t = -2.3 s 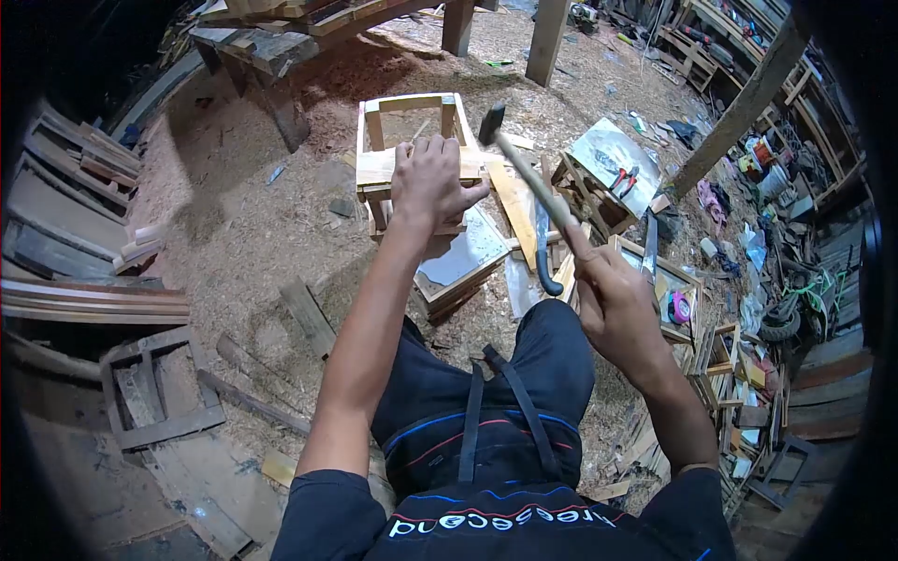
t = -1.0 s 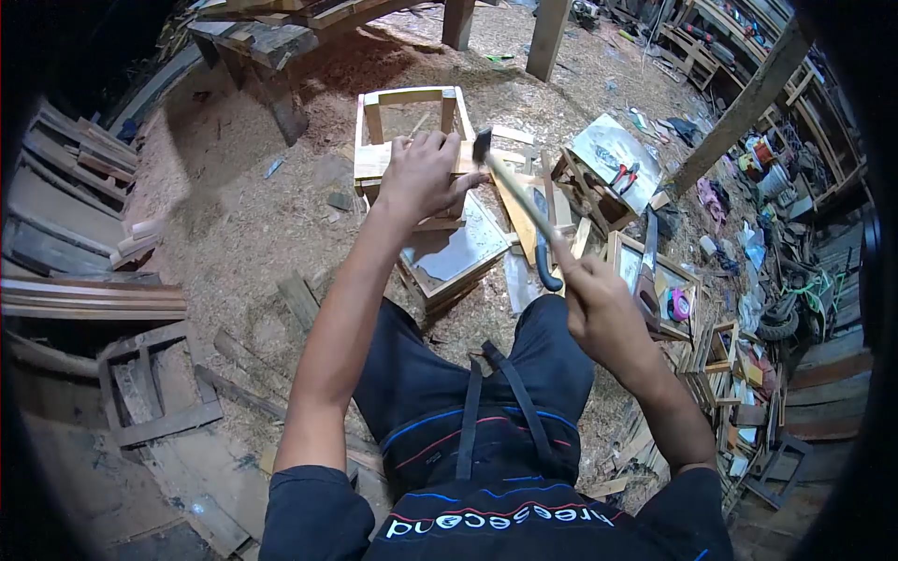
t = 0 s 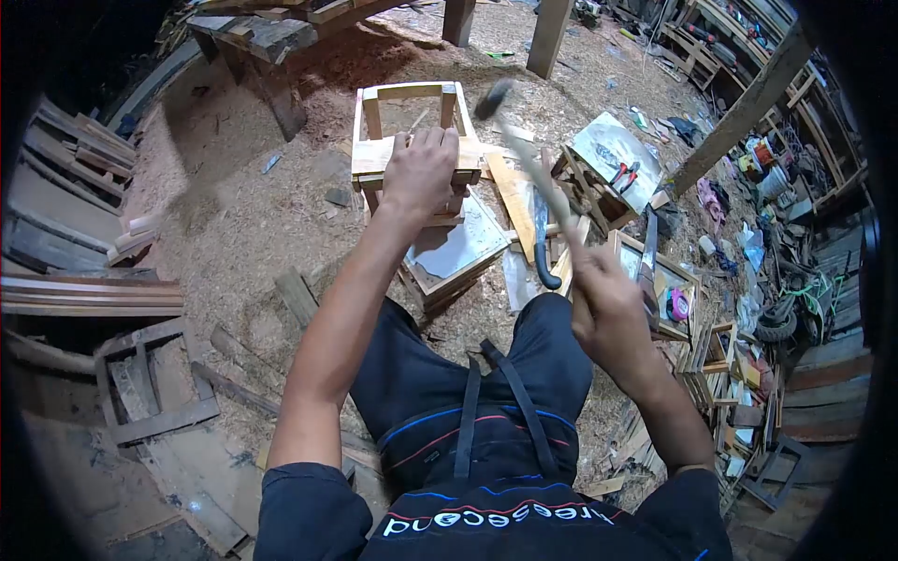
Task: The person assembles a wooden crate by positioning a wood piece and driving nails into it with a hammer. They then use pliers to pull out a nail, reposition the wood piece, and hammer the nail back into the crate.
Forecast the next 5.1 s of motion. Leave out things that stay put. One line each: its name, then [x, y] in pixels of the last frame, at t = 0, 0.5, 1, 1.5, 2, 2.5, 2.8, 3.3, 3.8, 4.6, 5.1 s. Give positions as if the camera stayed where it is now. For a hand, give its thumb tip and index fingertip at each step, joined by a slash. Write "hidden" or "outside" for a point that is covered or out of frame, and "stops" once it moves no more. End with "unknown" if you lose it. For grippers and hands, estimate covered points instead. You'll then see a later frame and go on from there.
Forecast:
hammer with wooden handle: [540, 177] [535, 188] [534, 210] [532, 191] [533, 188] [532, 202] [536, 202] [534, 201] [536, 197] [525, 179] [540, 186]
left hand: [437, 173]/[445, 140] [443, 179]/[445, 142] [450, 183]/[444, 140] [455, 183]/[443, 142] [442, 178]/[447, 138] [446, 182]/[446, 142] [439, 174]/[447, 142] [448, 181]/[444, 138] [445, 178]/[444, 134] [458, 187]/[431, 148] [456, 190]/[428, 148]
right hand: [578, 280]/[565, 221] [573, 283]/[560, 223] [576, 279]/[569, 218] [569, 283]/[559, 223] [572, 283]/[558, 226] [569, 284]/[560, 224] [575, 281]/[558, 224] [572, 283]/[558, 225] [571, 286]/[555, 229] [562, 279]/[566, 216] [517, 225]/[522, 225]

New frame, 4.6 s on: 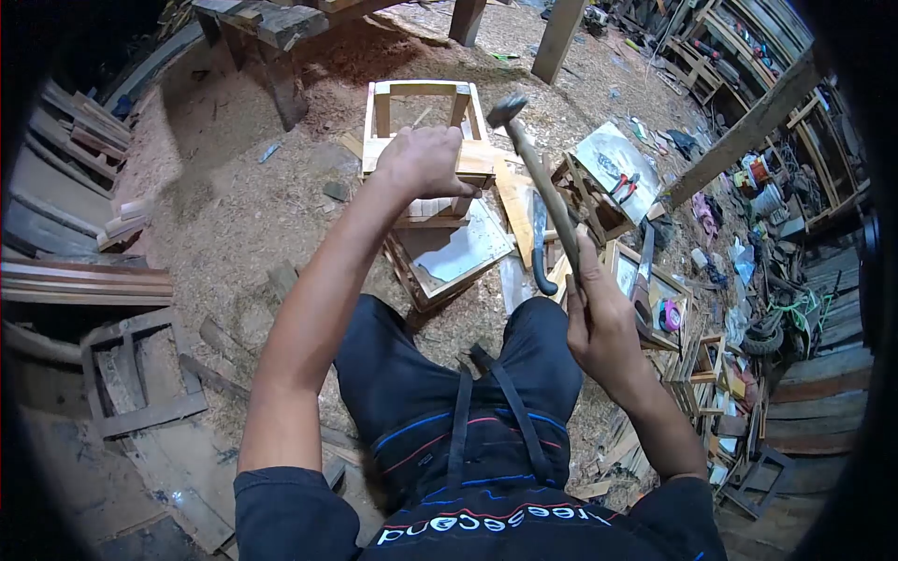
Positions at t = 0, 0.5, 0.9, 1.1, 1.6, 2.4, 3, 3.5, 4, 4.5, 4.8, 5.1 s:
hammer with wooden handle: [547, 191] [552, 196] [522, 146] [545, 222] [564, 280] [524, 273] [520, 168] [504, 156] [515, 172] [624, 240] [629, 286] [625, 287]
short flat wooden plank: [427, 157] [427, 154] [408, 142] [418, 156] [422, 159] [416, 158] [416, 162] [415, 163] [415, 168] stops
left hand: [472, 191]/[445, 149] [469, 194]/[442, 149] [454, 191]/[428, 149] [459, 200]/[433, 154] [458, 207]/[435, 158] [467, 200]/[448, 144] [473, 199]/[439, 158] [468, 197]/[444, 154] [464, 205]/[457, 147] [615, 209]/[615, 198] [623, 270]/[620, 266] [620, 282]/[616, 279]
right hand: [576, 291]/[586, 231] [528, 234]/[531, 233] [505, 178]/[497, 176] [530, 249]/[520, 253] [553, 292]/[536, 299] [520, 291]/[512, 305] [496, 161]/[484, 174] [480, 142]/[471, 157] [498, 153]/[482, 179] [628, 261]/[621, 270] [627, 302]/[633, 303] [630, 296]/[638, 297]

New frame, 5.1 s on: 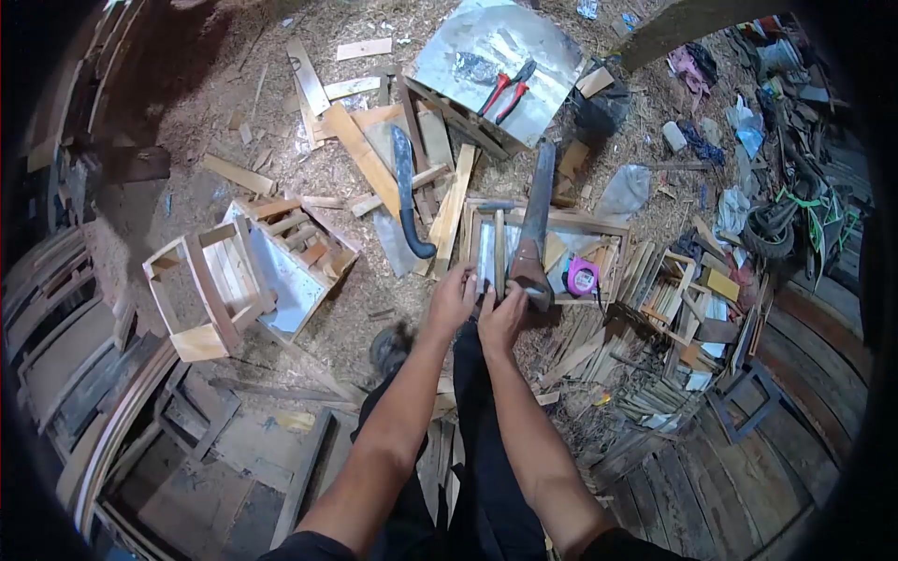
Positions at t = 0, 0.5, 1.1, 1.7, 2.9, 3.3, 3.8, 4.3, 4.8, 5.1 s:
short flat wooden plank: [201, 342] [201, 342] [201, 342] [201, 342] [205, 341] [190, 365] [365, 343] [486, 269] [414, 348] [345, 363]
red-handled pliers: [508, 91] [506, 92] [451, 143] [271, 364] [235, 376] [300, 374] [442, 332] [531, 266] [539, 283] [539, 283]
left hand: [473, 275]/[473, 265] [483, 116]/[476, 104] [430, 163]/[441, 162] [206, 378]/[207, 366] [195, 327]/[197, 325] [177, 354]/[182, 353] [344, 340]/[352, 342] [472, 262]/[469, 274] [389, 325]/[390, 339] [314, 346]/[322, 356]
right hand: [493, 287]/[509, 281] [503, 106]/[521, 108] [458, 164]/[461, 168] [283, 384]/[274, 372] [237, 385]/[237, 387] [296, 396]/[296, 378] [427, 348]/[437, 349] [516, 277]/[530, 272] [482, 287]/[500, 273] [494, 270]/[509, 267]

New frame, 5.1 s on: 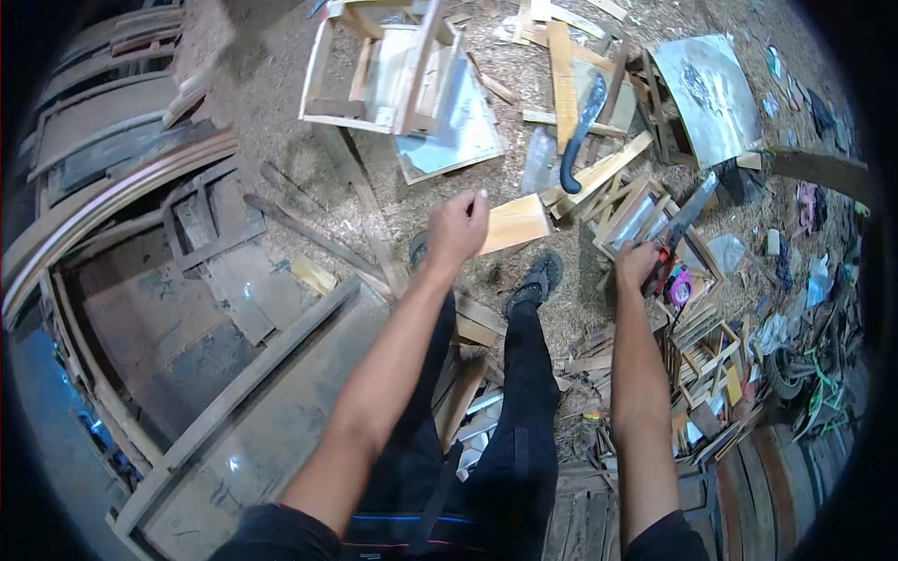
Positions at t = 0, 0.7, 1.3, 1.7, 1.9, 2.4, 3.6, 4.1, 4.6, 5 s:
hammer with wooden handle: [645, 231] [411, 244] [372, 230] [407, 221] [426, 233] [481, 187] [629, 208] [512, 116] [499, 113] [486, 100]
short flat wooden plank: [498, 227] [351, 177] [354, 172] [346, 173] [342, 172] [375, 173] [509, 215] [404, 142] [407, 140] [397, 129]
open light wooden crate frame: [379, 67] [385, 65] [388, 63] [374, 70] [366, 68] [386, 65] [401, 78] stops
left hand: [482, 191]/[474, 208] [364, 133]/[366, 122] [371, 132]/[365, 122] [362, 135]/[359, 125] [354, 135]/[353, 121] [391, 126]/[384, 121] [514, 251]/[525, 177] [417, 167]/[413, 104] [349, 161]/[351, 153] [342, 149]/[338, 140]
right hand: [632, 237]/[641, 243] [411, 266]/[405, 256] [373, 249]/[373, 251] [386, 230]/[394, 228] [417, 225]/[420, 224] [461, 198]/[467, 205] [585, 223]/[598, 224] [468, 147]/[493, 141] [467, 135]/[482, 139] [459, 119]/[471, 125]

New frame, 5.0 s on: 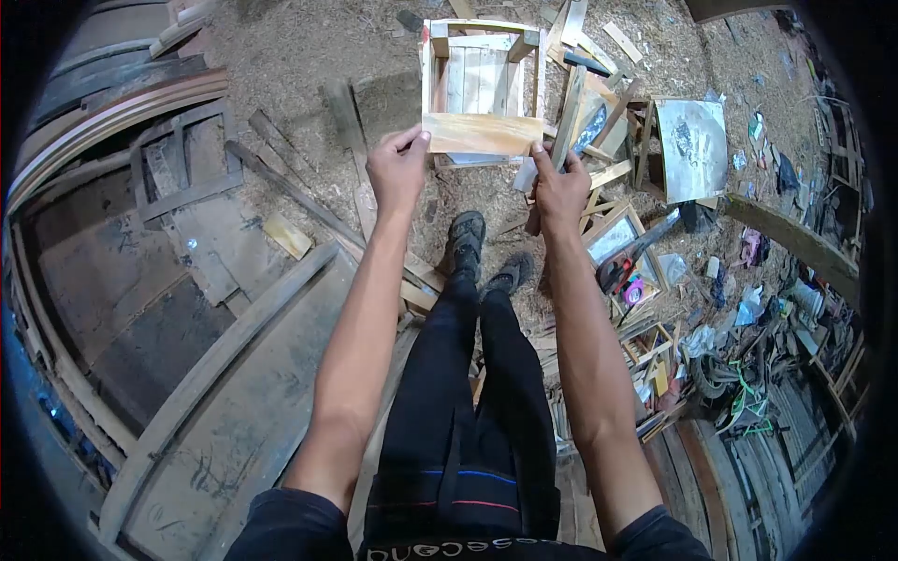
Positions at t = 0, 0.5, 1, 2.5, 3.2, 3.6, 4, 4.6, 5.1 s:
left hand: [422, 134]/[415, 123] [429, 141]/[421, 123] [432, 149]/[422, 127] [425, 145]/[422, 136] [420, 165]/[410, 143] [423, 125]/[414, 115] [425, 126]/[416, 119] [427, 127]/[416, 114] [426, 145]/[423, 128]
right hand: [537, 145]/[540, 150] [537, 147]/[541, 147] [535, 146]/[538, 159] [536, 148]/[538, 151] [552, 167]/[552, 170] [541, 147]/[548, 150] [539, 146]/[540, 149] stops

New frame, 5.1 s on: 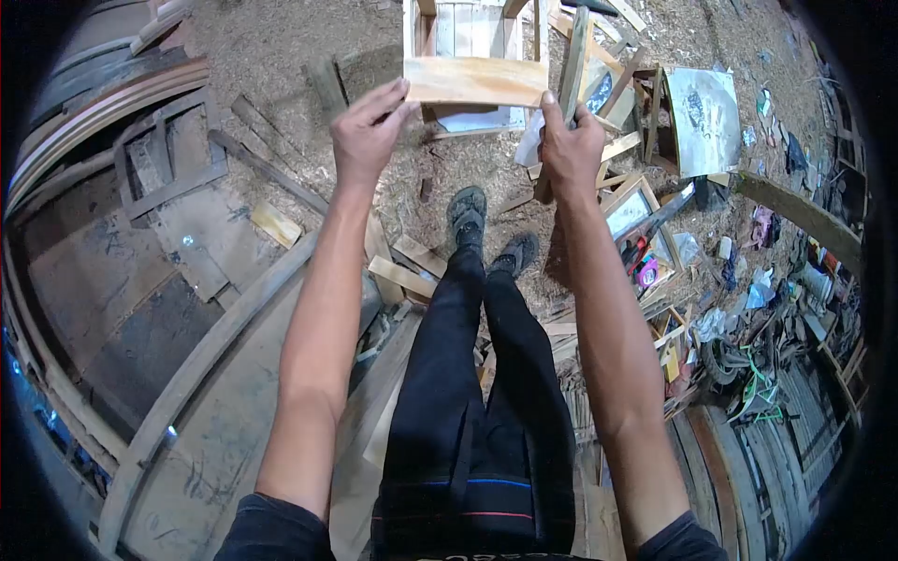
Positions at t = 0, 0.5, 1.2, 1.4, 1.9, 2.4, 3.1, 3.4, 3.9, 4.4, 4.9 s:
hammer with wooden handle: [568, 91] [564, 110] [564, 111] [562, 111] [563, 107] [566, 94] [641, 157] [670, 226] [638, 235] [639, 237] hidden
left hand: [409, 104]/[405, 84] [405, 101]/[403, 85] [408, 101]/[404, 87] [410, 103]/[405, 89] [412, 105]/[408, 90] [414, 109]/[398, 80] [507, 168]/[512, 146] [606, 234]/[618, 224] [612, 229]/[611, 221] [643, 242]/[642, 236] [675, 246]/[675, 240]
right hand: [548, 96]/[547, 104] [545, 94]/[543, 106] [544, 95]/[542, 112] [545, 98]/[542, 115] [544, 100]/[542, 110] [547, 91]/[544, 106] [599, 188]/[597, 185] [640, 247]/[630, 246] [618, 239]/[622, 237] [643, 261]/[644, 258] [680, 259]/[679, 255]

